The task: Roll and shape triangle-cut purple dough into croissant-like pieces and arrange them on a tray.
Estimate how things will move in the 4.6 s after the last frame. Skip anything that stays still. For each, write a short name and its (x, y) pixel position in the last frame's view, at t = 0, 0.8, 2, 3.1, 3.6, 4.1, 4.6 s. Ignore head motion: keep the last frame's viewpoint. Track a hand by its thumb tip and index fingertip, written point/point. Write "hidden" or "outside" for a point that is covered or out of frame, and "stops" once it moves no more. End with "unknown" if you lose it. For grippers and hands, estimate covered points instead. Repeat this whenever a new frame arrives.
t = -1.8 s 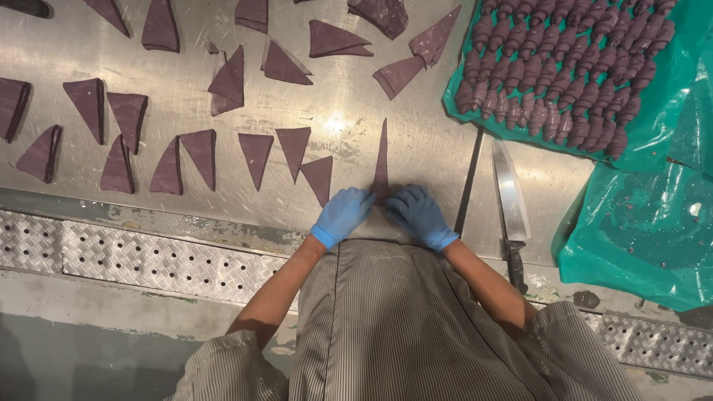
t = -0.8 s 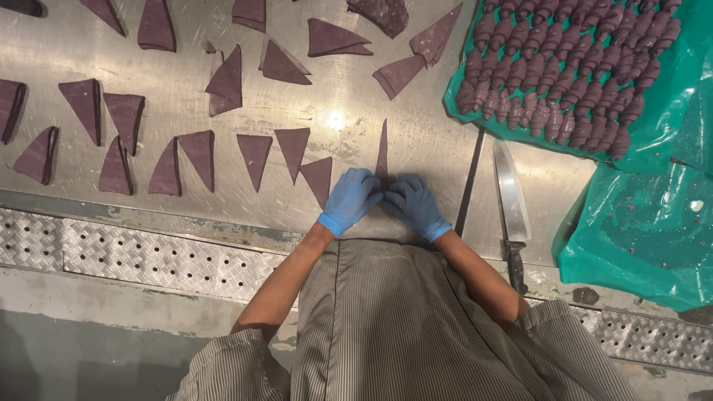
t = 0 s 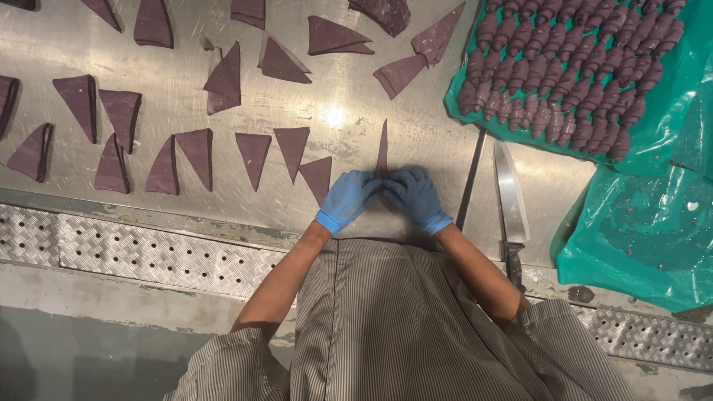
purple dough piece: (382, 173) (382, 158) (403, 161) (418, 172) (423, 170) (467, 141) outside
left hand: (376, 194)/(378, 180) (377, 178)/(377, 157) (396, 169)/(400, 150) (410, 181)/(413, 151) (414, 180)/(424, 154) (436, 138)/(457, 130) (432, 66)/(419, 42)
right hand: (386, 194)/(387, 183) (384, 181)/(386, 162) (408, 171)/(406, 132) (431, 177)/(433, 130) (432, 175)/(437, 131) (464, 147)/(462, 114) outside

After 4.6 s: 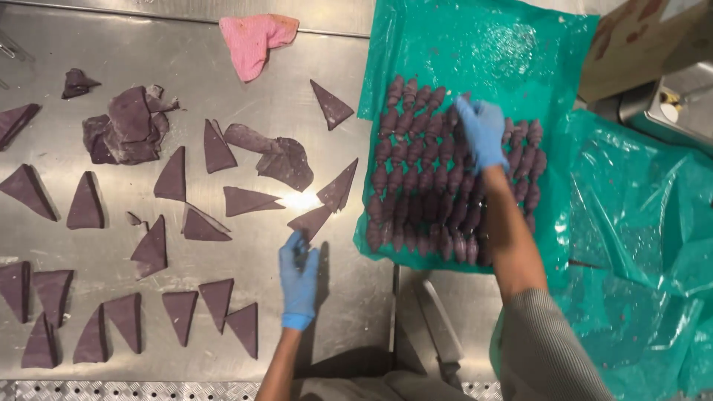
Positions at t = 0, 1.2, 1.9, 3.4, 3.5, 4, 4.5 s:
purple dough piece: (465, 102) (418, 123) hidden hidden hidden hidden hidden
purple dough piece: (338, 188) (331, 197) (333, 351) (327, 328) (322, 324) (321, 325) (325, 344)
left hand: (317, 251)/(302, 233) (329, 209)/(322, 206) (313, 372)/(311, 350) (359, 400)/(341, 360) (359, 398)/(341, 360) (360, 397)/(343, 362) (330, 376)/(313, 345)
right hand: (456, 102)/(461, 120) (400, 269)/(403, 260) (343, 344)/(327, 339) (312, 292)/(307, 294) (304, 280)/(300, 283) (293, 259)/(289, 260) (339, 387)/(333, 349)

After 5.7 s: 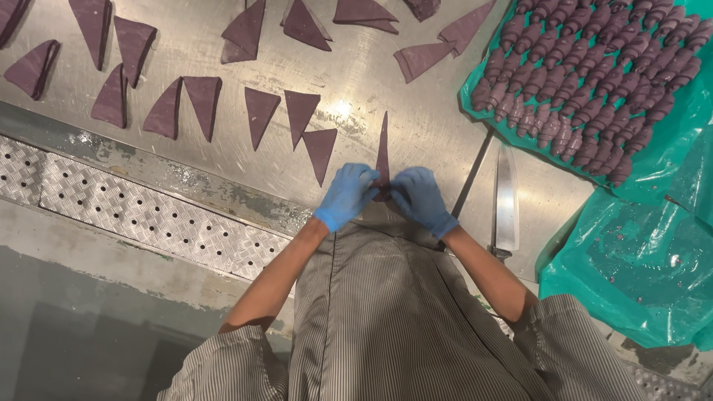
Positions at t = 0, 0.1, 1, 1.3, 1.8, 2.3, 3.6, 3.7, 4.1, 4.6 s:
purple dough piece: (383, 176) (382, 179) (385, 173) (385, 174) (385, 176) (384, 174) (383, 156) (384, 155) (393, 149) (406, 161)
left hand: (374, 194)/(376, 178) (366, 202)/(369, 187) (382, 195)/(378, 183) (379, 198)/(378, 185) (379, 201)/(380, 190) (376, 198)/(380, 182) (381, 179)/(385, 151) (383, 174)/(392, 147) (383, 154)/(387, 140) (397, 171)/(401, 141)
right hand: (393, 198)/(395, 185) (398, 208)/(398, 194) (386, 193)/(393, 177) (386, 203)/(392, 186) (388, 200)/(389, 189) (385, 197)/(389, 184) (385, 180)/(387, 162) (385, 177)/(389, 157) (396, 162)/(402, 123) (416, 172)/(417, 124)

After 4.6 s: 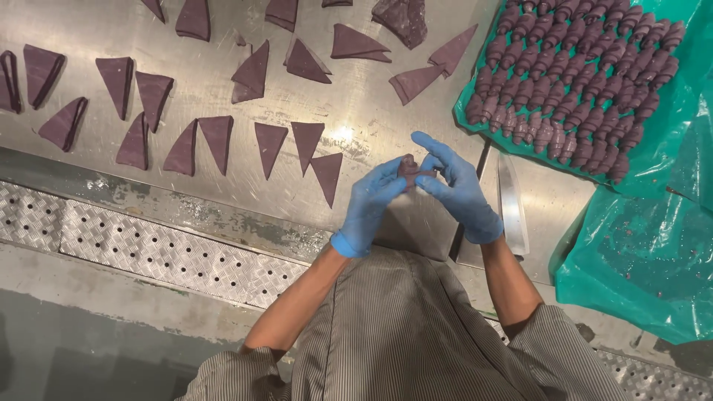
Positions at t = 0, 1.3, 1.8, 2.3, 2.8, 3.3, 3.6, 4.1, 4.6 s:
purple dough piece: (409, 172) (430, 169) (486, 145) outside outside outside stops
purple dough piece: (413, 84) (413, 84) (413, 84) (413, 84) (408, 93) (431, 86) (444, 107) (402, 139) (394, 145)
purple dough piece: hidden hidden hidden hidden (423, 78) (442, 75) (455, 98) (408, 131) (402, 134)
left hand: (402, 183)/(403, 154) (423, 183)/(428, 159) (470, 140)/(489, 129) (429, 90)/(419, 66) (397, 102)/(391, 75) (432, 97)/(425, 79) (440, 116)/(441, 91) (394, 141)/(397, 127) (382, 146)/(382, 134)
right hand: (420, 182)/(417, 137) (437, 183)/(444, 137) (478, 165)/(481, 128) outside/(619, 8) outside/(594, 11) (505, 77)/(511, 60) (444, 121)/(449, 97) (422, 130)/(411, 126) (423, 139)/(403, 142)

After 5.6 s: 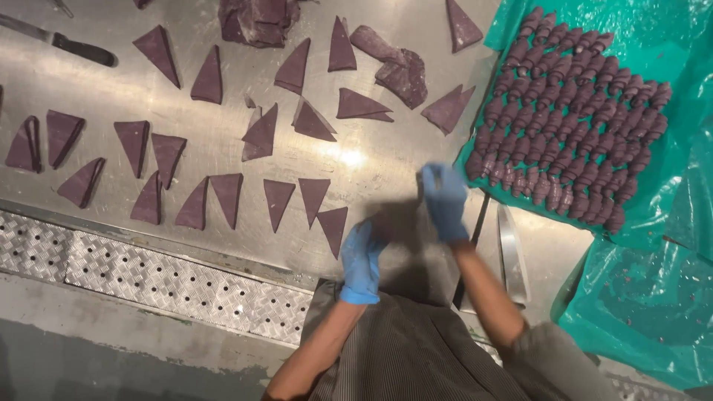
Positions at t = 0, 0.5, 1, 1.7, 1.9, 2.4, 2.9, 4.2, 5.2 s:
purple dough piece: (380, 228) (383, 263) (379, 263) (382, 251) (383, 237) (385, 223) (385, 235) (384, 241) (383, 235)
left hand: (366, 230)/(371, 222) (370, 272)/(372, 264) (391, 308)/(386, 272) (406, 300)/(388, 263) (407, 299)/(391, 263) (409, 297)/(396, 260) (379, 277)/(373, 246) (373, 270)/(372, 261) (381, 265)/(376, 255)
right hand: (421, 172)/(426, 159) (392, 244)/(382, 241) (383, 250)/(377, 246) (382, 227)/(374, 225) (379, 201)/(372, 202) (376, 153)/(368, 158) (392, 275)/(397, 243) (399, 271)/(396, 260) (389, 262)/(386, 251)

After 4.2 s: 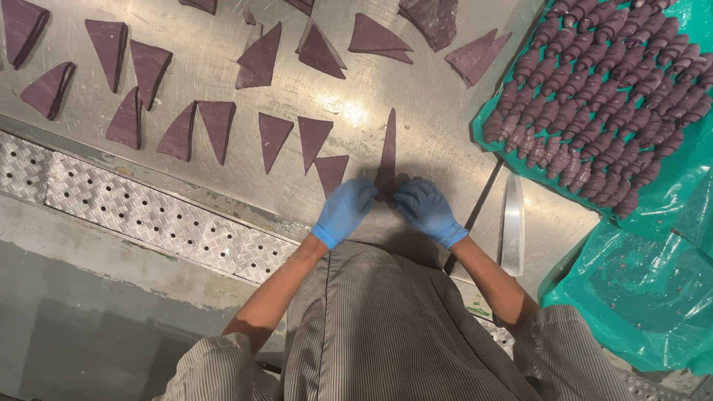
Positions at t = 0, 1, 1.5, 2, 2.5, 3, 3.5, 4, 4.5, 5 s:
purple dough piece: (387, 175) (387, 167) (387, 162) (387, 158) (389, 149) (418, 167) (448, 203) (461, 214) (474, 217) (493, 210)
left hand: (372, 201)/(372, 191) (381, 196)/(377, 185) (379, 183)/(379, 172) (380, 176)/(380, 158) (387, 165)/(390, 144) (402, 168)/(405, 149) (429, 207)/(443, 179) (449, 229)/(472, 206) (464, 229)/(482, 202) (485, 214)/(503, 194)
right hand: (399, 206)/(398, 193) (389, 195)/(389, 183) (388, 186)/(390, 171) (389, 178)/(389, 162) (391, 171)/(393, 150) (407, 178)/(425, 139) (450, 220)/(471, 169) (463, 227)/(487, 179) (484, 228)/(506, 187) (504, 218)/(527, 184)

